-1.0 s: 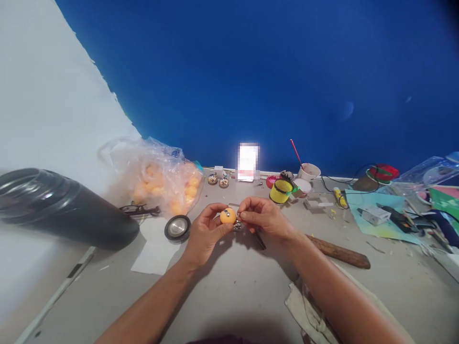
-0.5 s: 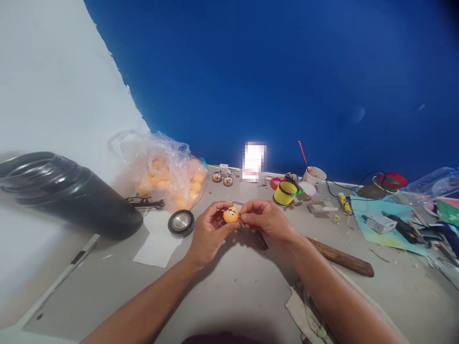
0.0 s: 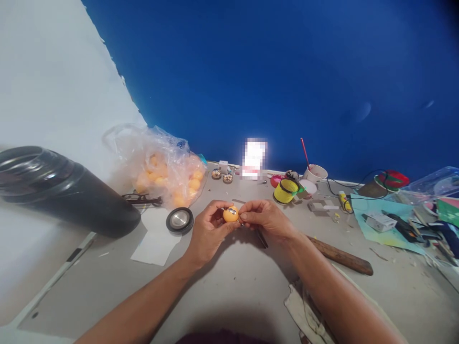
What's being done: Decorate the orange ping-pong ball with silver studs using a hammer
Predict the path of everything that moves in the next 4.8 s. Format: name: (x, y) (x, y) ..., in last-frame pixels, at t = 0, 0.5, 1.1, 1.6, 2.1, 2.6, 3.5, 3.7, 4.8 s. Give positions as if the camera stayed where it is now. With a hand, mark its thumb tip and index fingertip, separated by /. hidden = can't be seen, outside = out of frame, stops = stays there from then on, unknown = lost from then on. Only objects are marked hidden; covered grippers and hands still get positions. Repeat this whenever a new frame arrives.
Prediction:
claw hammer with wooden handle: (317, 246) (317, 246) (317, 246) (317, 246) (262, 223) (284, 192) (277, 200) (286, 192) (294, 231)
left hand: (241, 222)/(232, 209) (239, 222)/(233, 209) (237, 221)/(233, 211) (245, 227)/(236, 213) (231, 214)/(231, 209) (237, 219)/(229, 204) (238, 225)/(234, 210) (233, 218)/(227, 202) (236, 219)/(237, 226)
right hand: (240, 218)/(240, 216) (239, 218)/(240, 217) (237, 219)/(238, 219) (242, 219)/(245, 218) (274, 239)/(275, 226) (272, 201)/(255, 192) (263, 209)/(250, 204) (275, 201)/(266, 197) (270, 231)/(267, 219)

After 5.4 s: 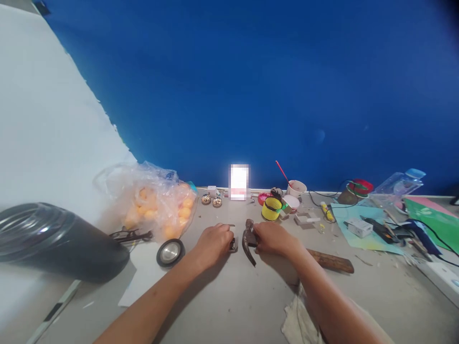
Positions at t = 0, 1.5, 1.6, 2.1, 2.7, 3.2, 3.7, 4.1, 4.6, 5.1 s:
small yellow cup with green handle: (271, 208) (271, 208) (271, 208) (259, 204) stops
left hand: (224, 242)/(227, 248) (225, 236)/(221, 244) (226, 237)/(221, 245) (225, 237)/(220, 244) (229, 240)/(225, 248) (222, 236)/(220, 243) (229, 246)/(224, 231) (222, 246)/(218, 232) stops
right hand: (260, 249)/(258, 240) (277, 225)/(286, 223) (275, 219)/(285, 206) (262, 214)/(261, 197) (252, 219)/(251, 218) (230, 236)/(230, 239) (232, 233)/(233, 233) (225, 243)/(226, 243) (222, 243)/(225, 245) (221, 243)/(224, 244)

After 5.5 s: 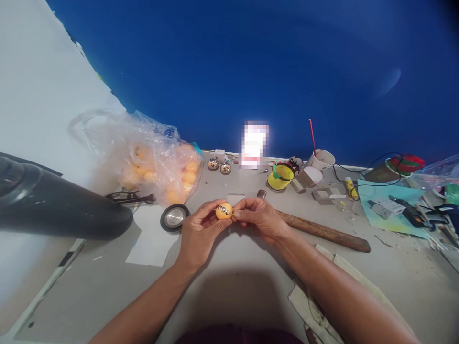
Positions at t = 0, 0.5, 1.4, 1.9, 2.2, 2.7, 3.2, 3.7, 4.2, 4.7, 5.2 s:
orange ping-pong ball with silver studs: (224, 211) (227, 214) (222, 211) (222, 214) (224, 216) (218, 206) (210, 207) (213, 209) (219, 220) (221, 211) (223, 203)
claw hammer with wooden handle: (308, 226) (308, 226) (262, 210) (277, 181) (273, 193) (282, 189) (334, 214) (340, 228) (316, 228) stops
left hand: (232, 218)/(225, 202) (234, 221)/(229, 204) (229, 217)/(228, 201) (231, 220)/(226, 206) (232, 222)/(225, 198) (225, 213)/(214, 192) (206, 204)/(216, 192) (218, 205)/(220, 198) (232, 216)/(230, 223) (237, 213)/(237, 222) (239, 205)/(236, 212)
right hand: (232, 215)/(234, 215) (231, 216)/(236, 210) (274, 226)/(273, 210) (262, 199)/(260, 199) (254, 208)/(243, 194) (276, 201)/(279, 199) (280, 215)/(277, 208) (280, 226)/(275, 214) (271, 213)/(274, 210) (272, 214)/(276, 213) (270, 211)/(273, 209)

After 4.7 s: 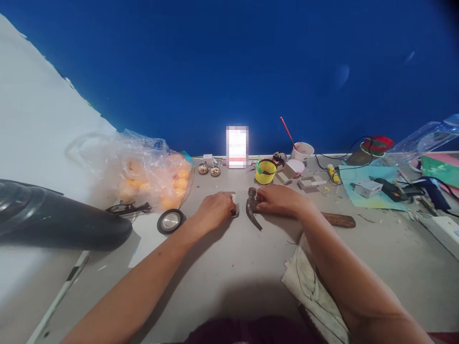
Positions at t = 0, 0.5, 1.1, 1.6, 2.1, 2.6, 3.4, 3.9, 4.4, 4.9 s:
orange ping-pong ball with silver studs: (211, 210) (212, 202) (214, 211) (215, 219) (216, 205) (215, 205) (216, 207) (217, 207) (219, 208) (219, 210)
claw hammer with wooden handle: (326, 219) (326, 219) (326, 219) (326, 219) (326, 219) (326, 219) (326, 219) (326, 219) (326, 219) (252, 210)
left hand: (228, 211)/(229, 219) (227, 202)/(225, 209) (229, 204)/(227, 208) (219, 199)/(225, 206) (215, 204)/(217, 195) (224, 211)/(214, 199) (225, 212)/(216, 201) (226, 213)/(217, 201) (229, 215)/(220, 202) (221, 210)/(222, 202)
right hand: (260, 207)/(264, 205) (258, 205)/(261, 202) (230, 208)/(226, 206) (230, 202)/(230, 206) (231, 193)/(234, 193) (221, 207)/(225, 206) (223, 208)/(226, 207) (223, 208)/(227, 208) (224, 210)/(231, 209) (250, 208)/(255, 204)

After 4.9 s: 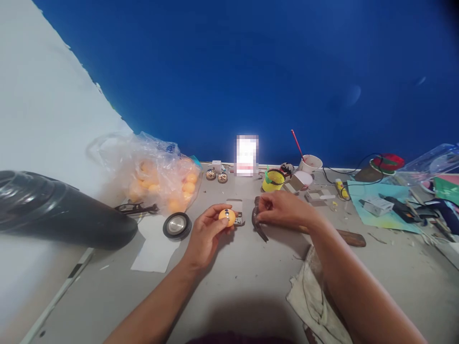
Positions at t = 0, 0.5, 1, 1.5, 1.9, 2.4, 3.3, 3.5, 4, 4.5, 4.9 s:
orange ping-pong ball with silver studs: (227, 217) (224, 214) (224, 215) (225, 213) (225, 215) (212, 206) hidden hidden hidden (225, 206) (226, 221)
claw hammer with wooden handle: (258, 220) (261, 216) (259, 205) (269, 194) (271, 195) (272, 214) (307, 227) stops
left hand: (230, 218)/(230, 209) (233, 220)/(229, 203) (236, 222)/(230, 208) (234, 221)/(228, 208) (235, 222)/(229, 208) (213, 204)/(215, 198) (233, 216)/(233, 224) (233, 215)/(235, 222) (232, 216)/(236, 219) (238, 209)/(237, 209) (241, 209)/(235, 207)
right hand: (258, 218)/(263, 214) (273, 221)/(273, 217) (250, 217)/(234, 211) (252, 208)/(235, 200) (254, 207)/(236, 197) (281, 216)/(279, 216) (272, 217)/(270, 210) (274, 214)/(272, 208) (271, 215)/(270, 210) (262, 207)/(261, 205) (239, 209)/(236, 212)

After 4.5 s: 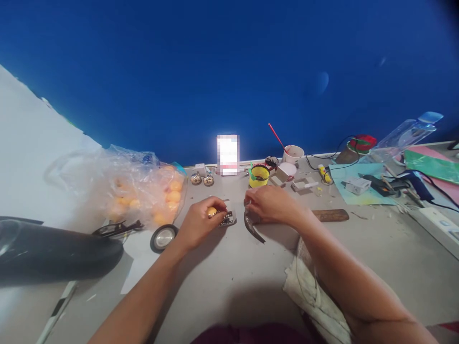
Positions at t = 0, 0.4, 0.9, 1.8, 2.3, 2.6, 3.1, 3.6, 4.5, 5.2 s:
orange ping-pong ball with silver studs: (212, 211) (213, 228) (212, 221) (211, 222) (210, 222) (210, 222) (210, 223) (210, 223) (214, 224) (208, 226)
claw hammer with wooden handle: (317, 215) (317, 215) (317, 215) (317, 215) (317, 215) (317, 215) (317, 215) (317, 215) (317, 215) (253, 219)
left hand: (226, 212)/(224, 212) (226, 214)/(221, 211) (219, 226)/(213, 210) (216, 228)/(212, 215) (216, 228)/(211, 216) (215, 229)/(211, 216) (216, 228)/(211, 215) (215, 228)/(211, 216) (222, 230)/(216, 216) (217, 229)/(210, 213)
right hand: (249, 206)/(249, 204) (224, 214)/(222, 217) (223, 213)/(227, 211) (216, 223)/(220, 222) (216, 223)/(221, 223) (216, 222)/(220, 222) (216, 223)/(220, 222) (215, 224)/(219, 223) (216, 225)/(225, 222) (263, 220)/(261, 214)

